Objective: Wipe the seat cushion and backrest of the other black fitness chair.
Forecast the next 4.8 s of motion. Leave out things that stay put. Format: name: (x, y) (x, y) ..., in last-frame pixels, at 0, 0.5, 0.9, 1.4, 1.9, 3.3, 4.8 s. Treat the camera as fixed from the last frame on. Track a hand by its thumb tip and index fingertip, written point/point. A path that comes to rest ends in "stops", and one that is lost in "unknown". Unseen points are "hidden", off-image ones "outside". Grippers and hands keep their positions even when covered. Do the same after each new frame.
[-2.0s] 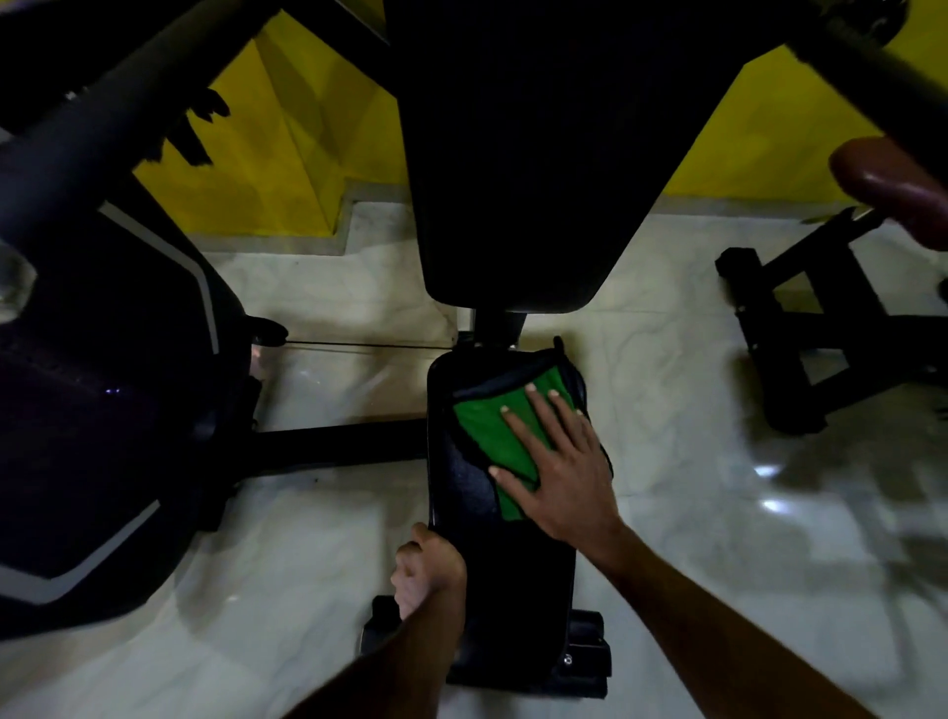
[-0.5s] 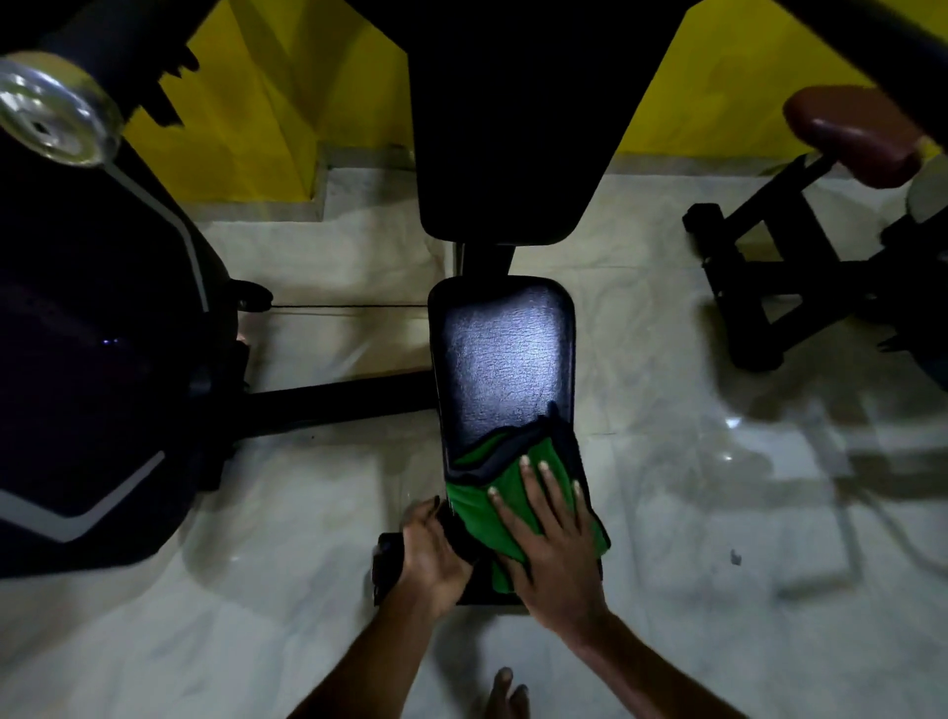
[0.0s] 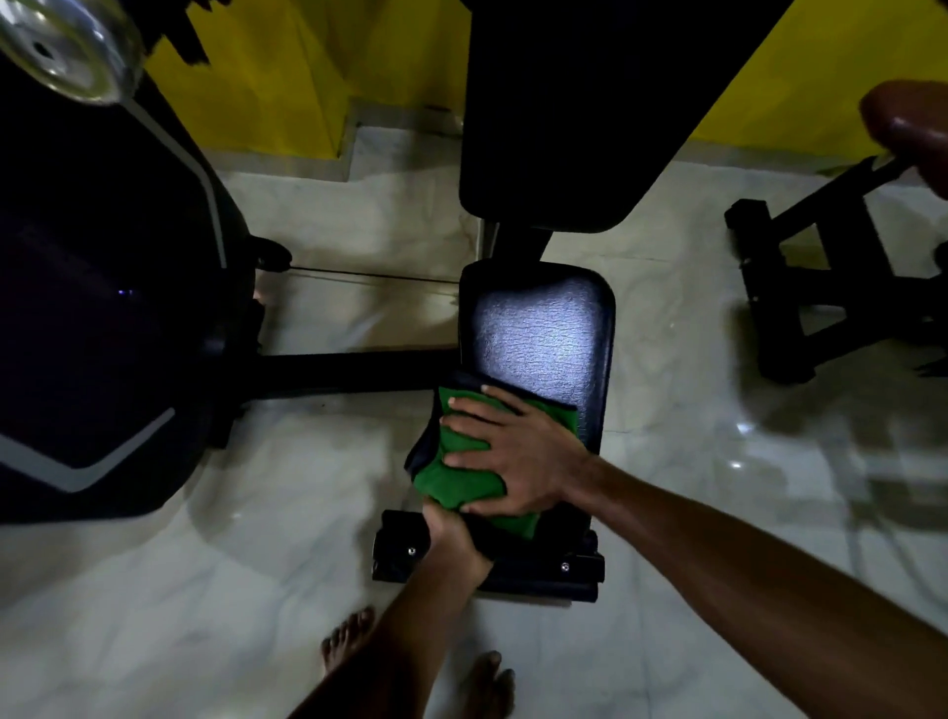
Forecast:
green cleaning cloth: (481, 452) (474, 401) (494, 280) (536, 287) (561, 295) (556, 459) (589, 233)
left hand: (441, 478)/(481, 460) (444, 447)/(464, 448) (447, 432)/(445, 443) (450, 439)/(444, 433) (446, 430)/(445, 442) (456, 475)/(486, 489) (587, 264)/(585, 197)
right hand: (467, 500)/(451, 452) (453, 449)/(443, 408) (458, 283)/(470, 249) (501, 300)/(528, 255) (529, 311)/(546, 273) (498, 492)/(582, 452) (483, 310)/(630, 241)

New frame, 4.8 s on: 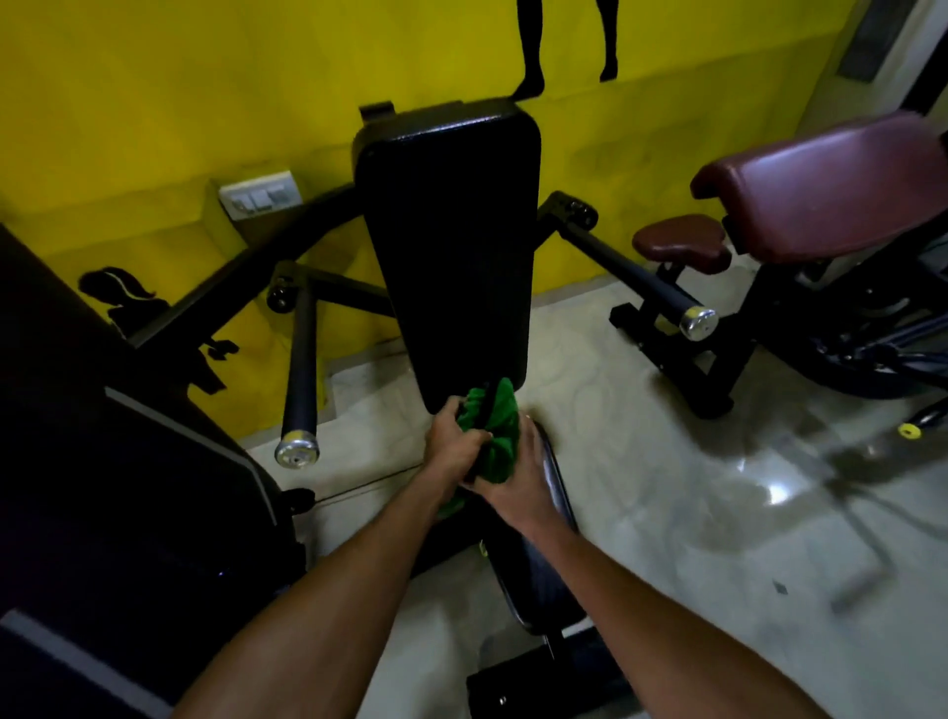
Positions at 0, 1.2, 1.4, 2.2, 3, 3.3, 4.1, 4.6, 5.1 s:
green cleaning cloth: (490, 426) (452, 385) (504, 382) (462, 356) (513, 291) (439, 314) (472, 246) (498, 192) (449, 175)
left hand: (494, 439)/(481, 415) (411, 351)/(434, 340) (411, 353)/(430, 337) (413, 352)/(437, 347) (400, 302)/(432, 303) (394, 306)/(428, 310) unknown
right hand: (463, 476)/(511, 417) (430, 381)/(420, 381) (480, 375)/(494, 371) (433, 376)/(454, 349) (483, 316)/(511, 293) (433, 337)/(431, 310) unknown

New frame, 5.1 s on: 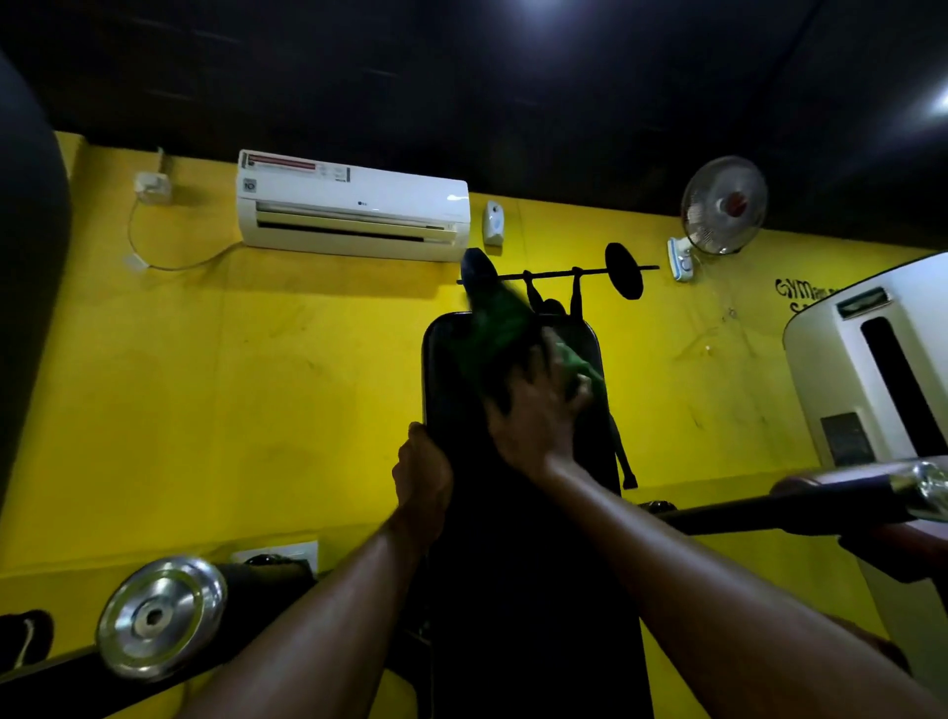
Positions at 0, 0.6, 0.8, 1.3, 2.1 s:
green cleaning cloth: (515, 341) (442, 356) (459, 307) (438, 347) (523, 303)
right hand: (480, 389)/(498, 352) (440, 400)/(442, 329) (422, 334)/(462, 292) (432, 376)/(432, 316) (499, 320)/(557, 300)

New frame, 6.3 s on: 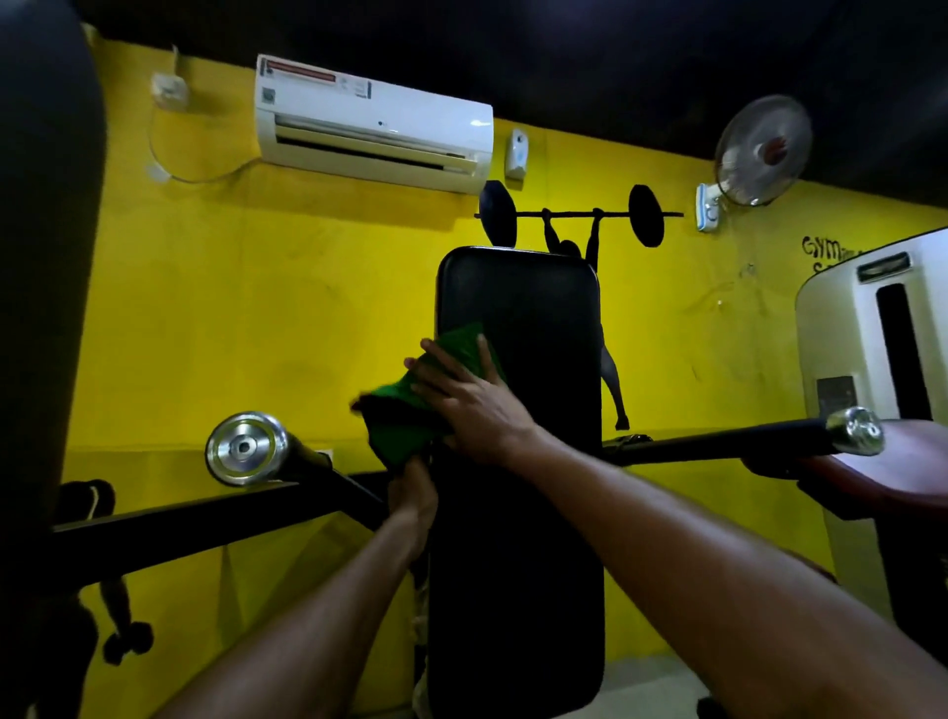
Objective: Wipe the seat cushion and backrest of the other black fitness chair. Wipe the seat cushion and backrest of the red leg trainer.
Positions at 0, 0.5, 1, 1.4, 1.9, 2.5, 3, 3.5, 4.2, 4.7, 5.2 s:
green cleaning cloth: hidden hidden (492, 244) (482, 246) (624, 301) (550, 303) (721, 212) outside outside outside (901, 405)

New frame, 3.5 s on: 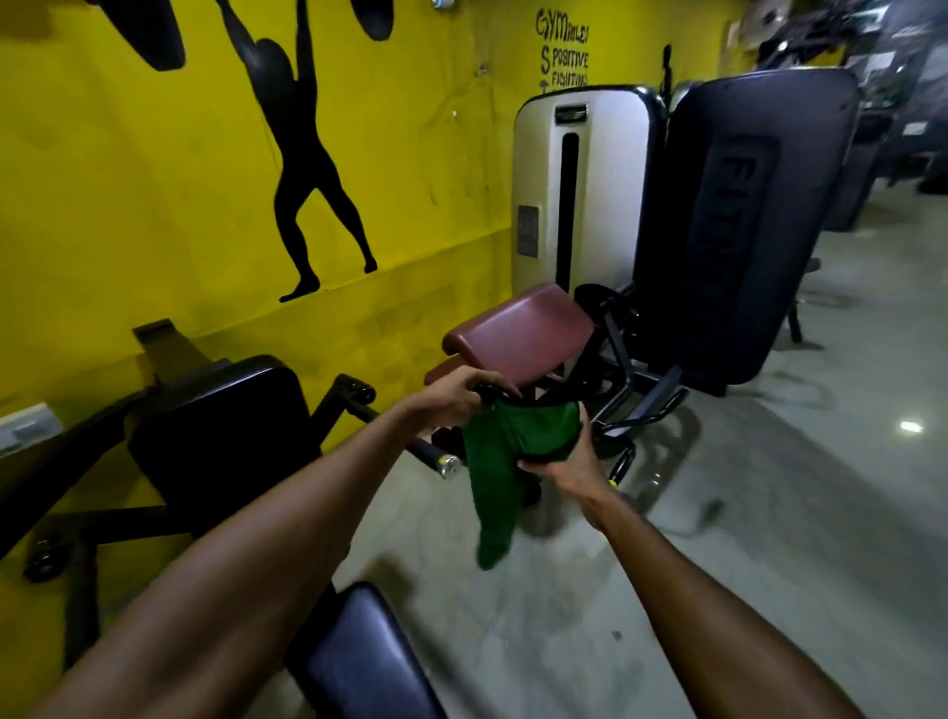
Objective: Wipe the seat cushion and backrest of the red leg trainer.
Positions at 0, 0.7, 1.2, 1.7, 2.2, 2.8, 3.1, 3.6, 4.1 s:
green cleaning cloth: (511, 452) (582, 412) (540, 362) (514, 343) (496, 341) (512, 339) (542, 354) (544, 347) (551, 346)
left hand: (473, 411)/(520, 399) (562, 389)/(534, 366) (510, 353)/(513, 335) (498, 316)/(493, 330) (471, 308)/(468, 317) (476, 313)/(474, 316) (477, 313)/(473, 316) (477, 313)/(473, 315) (498, 301)/(490, 304)
right hand: (519, 466)/(566, 413) (580, 366)/(581, 379) (560, 358)/(549, 342) (529, 326)/(533, 324) (472, 349)/(475, 331) (497, 326)/(513, 328) (529, 340)/(549, 347) (530, 329)/(551, 336) (536, 334)/(556, 336)

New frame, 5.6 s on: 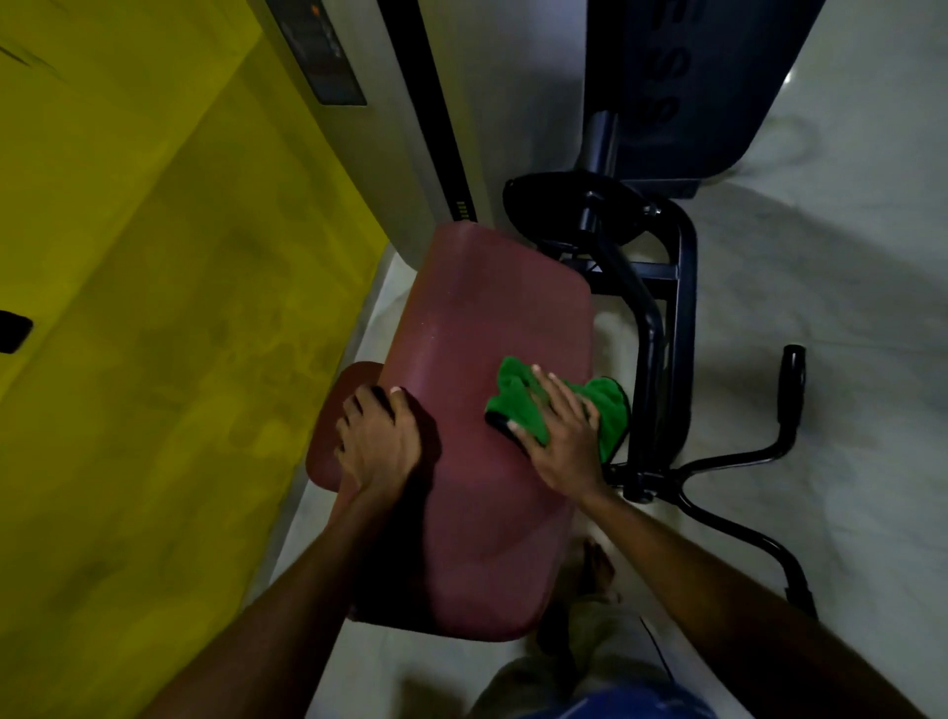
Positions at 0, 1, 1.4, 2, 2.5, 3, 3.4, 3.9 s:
green cleaning cloth: (555, 411) (530, 335) (486, 298) (455, 313) (425, 349) (397, 412) (348, 517) (331, 536)
left hand: (391, 390)/(366, 389) (403, 348)/(382, 357) (394, 348)/(386, 357) (387, 369)/(383, 361) (351, 410)/(355, 404) (323, 477)/(347, 477) (327, 515)/(352, 515) (292, 560)/(328, 549)
right hand: (509, 420)/(523, 381) (489, 352)/(497, 314) (441, 301)/(452, 272) (416, 341)/(412, 302) (391, 378)/(389, 341) (361, 448)/(359, 410) (312, 567)/(305, 513) (302, 603)/(286, 556)

